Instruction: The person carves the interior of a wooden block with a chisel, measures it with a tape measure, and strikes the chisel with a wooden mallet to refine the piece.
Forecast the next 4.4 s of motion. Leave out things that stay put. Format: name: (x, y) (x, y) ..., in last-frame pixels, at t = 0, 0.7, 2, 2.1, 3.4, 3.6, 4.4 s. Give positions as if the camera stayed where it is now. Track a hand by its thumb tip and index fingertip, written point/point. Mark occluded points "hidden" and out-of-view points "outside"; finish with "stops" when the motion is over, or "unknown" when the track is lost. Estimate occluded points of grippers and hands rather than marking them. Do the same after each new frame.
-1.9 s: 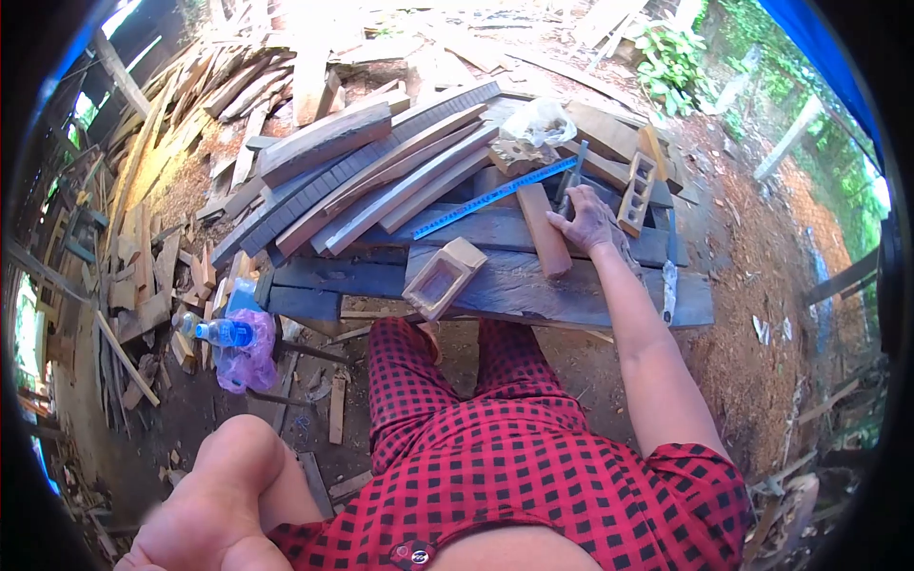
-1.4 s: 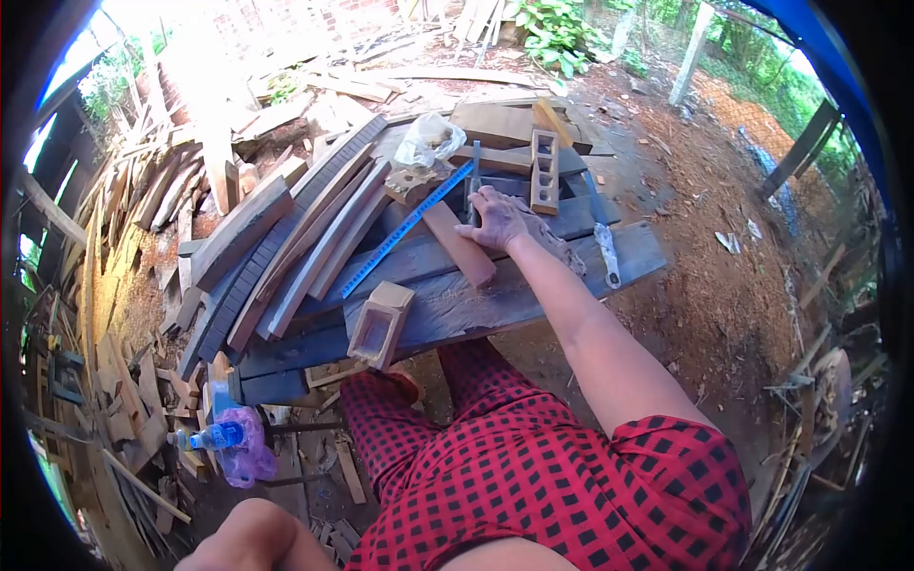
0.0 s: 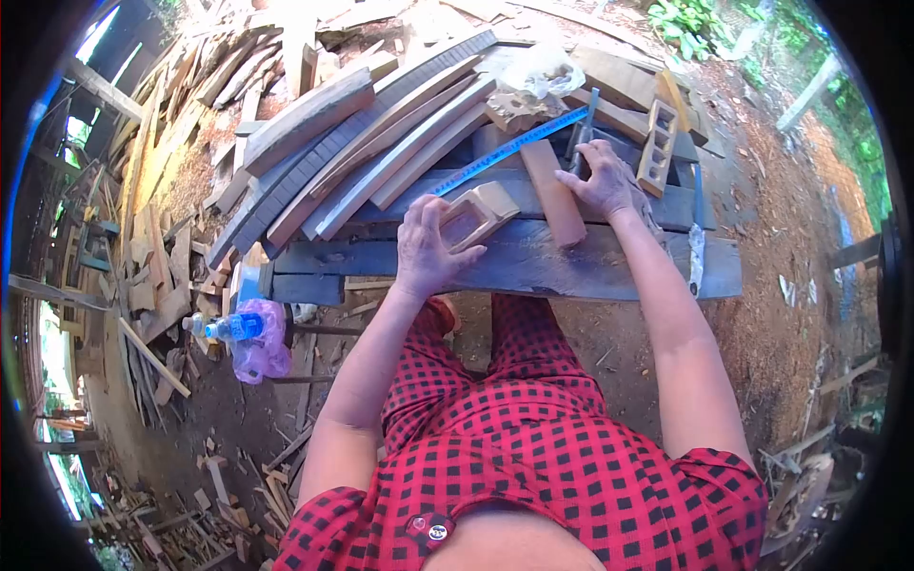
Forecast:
left hand: (478, 249)/(447, 203) (463, 261)/(452, 226) (446, 226)/(445, 220) (445, 226)/(445, 214) (454, 247)/(439, 204) (457, 253)/(440, 207) (457, 245)/(444, 217)
right hand: (560, 175)/(580, 150) (561, 177)/(580, 149) (564, 178)/(577, 145) (564, 177)/(577, 146) (564, 177)/(572, 145) (560, 177)/(570, 145) (553, 177)/(566, 167)

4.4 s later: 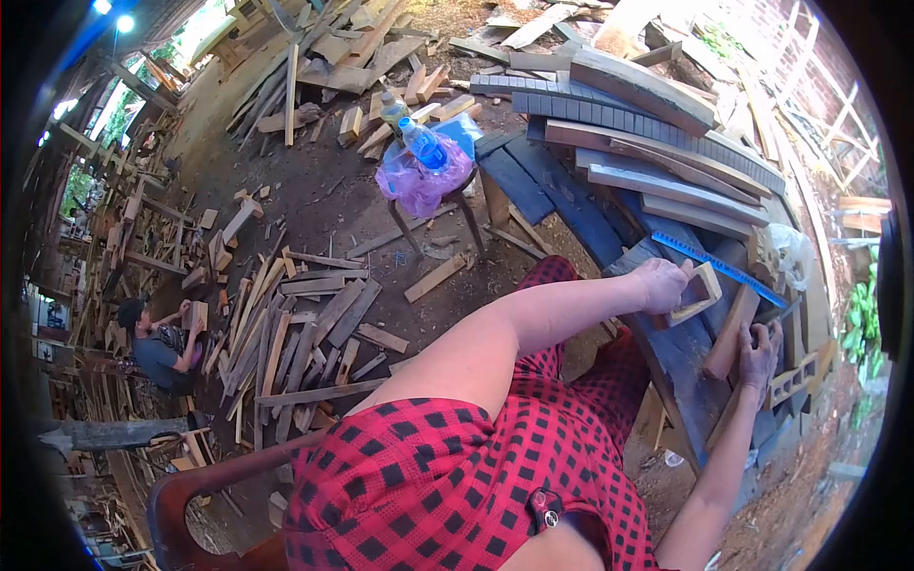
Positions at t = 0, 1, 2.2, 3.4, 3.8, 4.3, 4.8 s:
hollowed light wooden block: (693, 293) (708, 297) (714, 294) (713, 298) (710, 296) (708, 294) (701, 299)
worn rough wooden mallet block: hidden (759, 395) (762, 401) (789, 420) (782, 419) stops
left hand: (673, 296)/(680, 269) (701, 318)/(717, 267) (699, 318)/(724, 287) (697, 319)/(725, 274) (696, 323)/(717, 271) (695, 321)/(719, 269) (681, 335)/(697, 266)
right hand: (745, 326)/(753, 330) (762, 336)/(769, 335) (742, 431)/(768, 430) (776, 403)/(790, 414) (730, 371)/(745, 374) (707, 372)/(738, 361) (718, 370)/(745, 363)

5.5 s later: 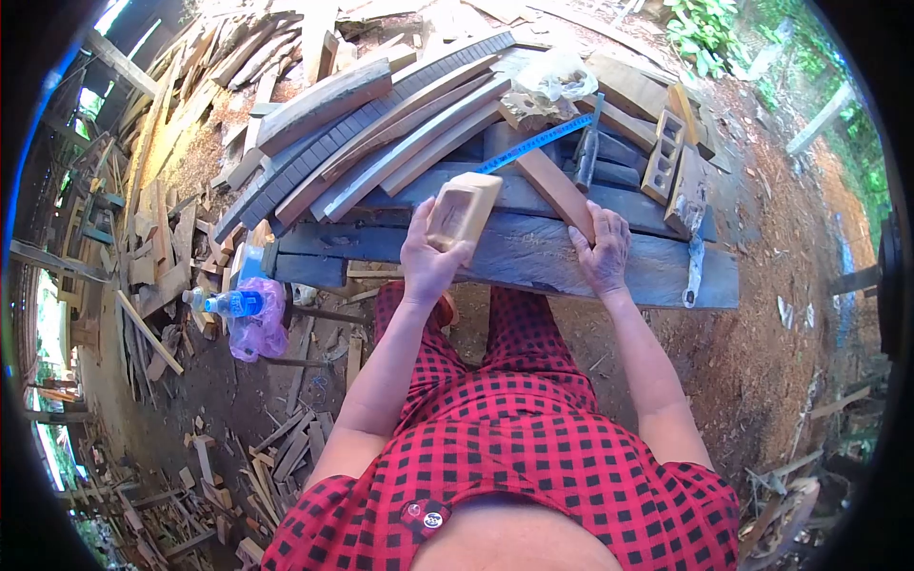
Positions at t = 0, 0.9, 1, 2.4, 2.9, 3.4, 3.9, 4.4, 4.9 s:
left hand: (463, 238)/(438, 199) (468, 264)/(452, 229) (467, 267)/(454, 231) (460, 261)/(449, 231) stops

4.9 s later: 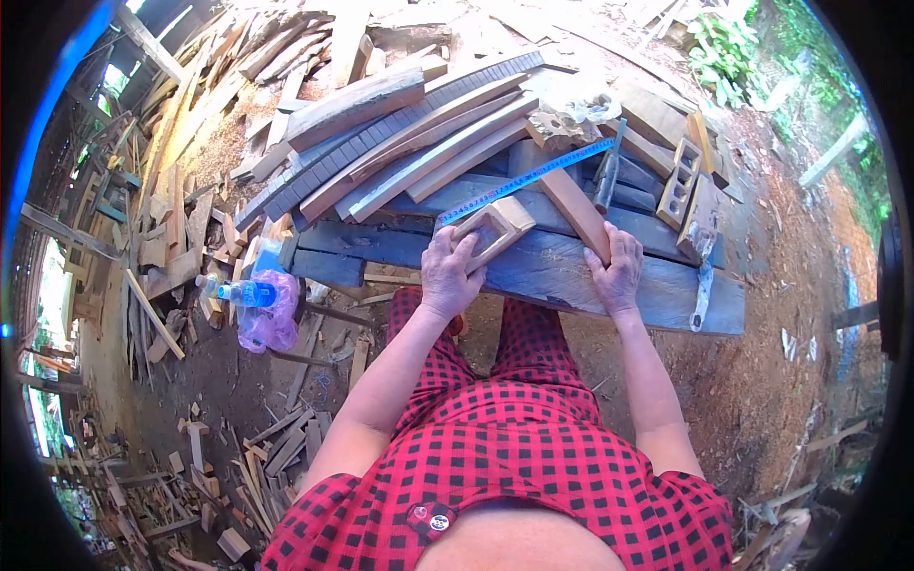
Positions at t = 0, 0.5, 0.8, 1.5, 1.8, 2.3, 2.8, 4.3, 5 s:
solid reddish wooden block: (577, 211) (579, 215) (577, 211) (570, 208) (558, 201) (562, 198) (568, 198) (576, 209) (581, 211)
left hand: (481, 270)/(474, 236) (478, 268)/(473, 238) (477, 286)/(461, 237) (204, 519)/(201, 546) (224, 555)/(215, 570) (220, 558)/outside (241, 561)/outside (394, 396)/(371, 344) (434, 352)/(402, 306)
right hand: (590, 254)/(608, 223) (591, 252)/(607, 222) (589, 252)/(602, 223) (495, 231)/(507, 200) (481, 227)/(493, 194) (472, 231)/(482, 197) (474, 237)/(484, 204) (507, 230)/(519, 196) (592, 250)/(612, 220)

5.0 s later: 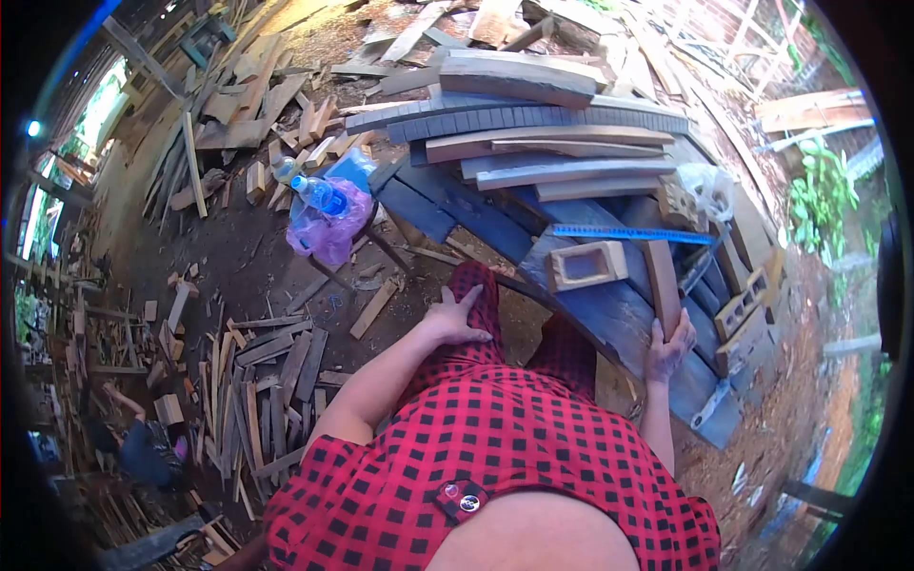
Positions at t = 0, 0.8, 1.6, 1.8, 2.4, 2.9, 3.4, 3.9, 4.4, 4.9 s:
dark-handled chisel: (700, 263) (700, 263) (700, 263) (700, 263) (700, 263) (700, 263) (700, 262) (718, 289) (651, 326) (637, 325)
left hand: (489, 340)/(476, 283) (523, 300)/(516, 270) (574, 302)/(586, 265) (582, 305)/(589, 250) (575, 310)/(568, 268) stops
right hand: (658, 323)/(686, 309) (655, 333)/(680, 323) (657, 331)/(681, 322) (657, 332)/(681, 322) (655, 329)/(683, 318) (660, 323)/(688, 316) (692, 277)/(714, 274) (719, 300)/(726, 289) (677, 368)/(685, 343) (660, 361)/(668, 333)

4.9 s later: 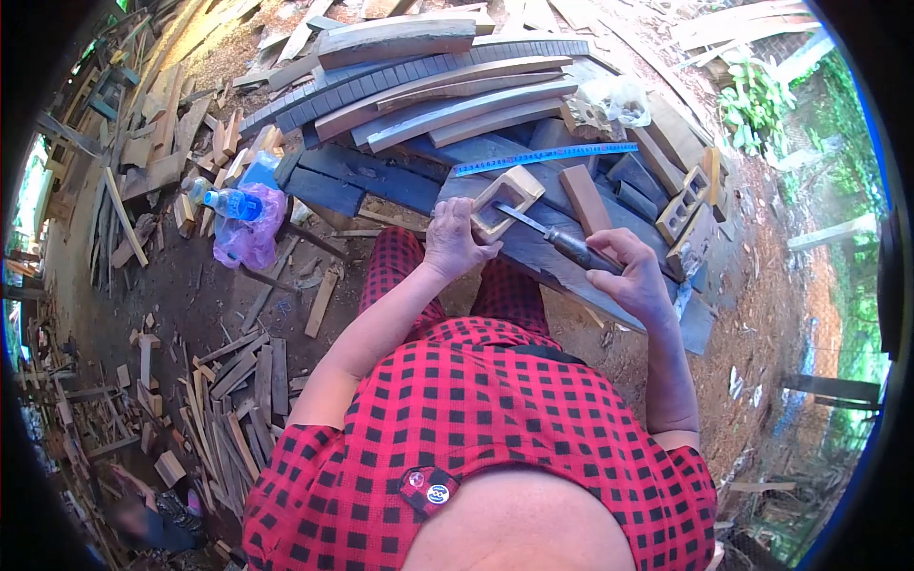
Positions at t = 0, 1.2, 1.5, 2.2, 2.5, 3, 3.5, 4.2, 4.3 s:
dark-handled chisel: (561, 241) (563, 257) (549, 254) (552, 254) (542, 251) (554, 241) stops
left hand: (495, 245)/(473, 208) (519, 230)/(505, 172) unknown
right hand: (594, 272)/(594, 239) (594, 279)/(588, 263) (589, 284)/(584, 265) (596, 278)/(593, 257) (592, 269)/(590, 248) (604, 276)/(602, 249) (600, 289)/(598, 253) (591, 283)/(588, 245) (591, 280)/(589, 242)

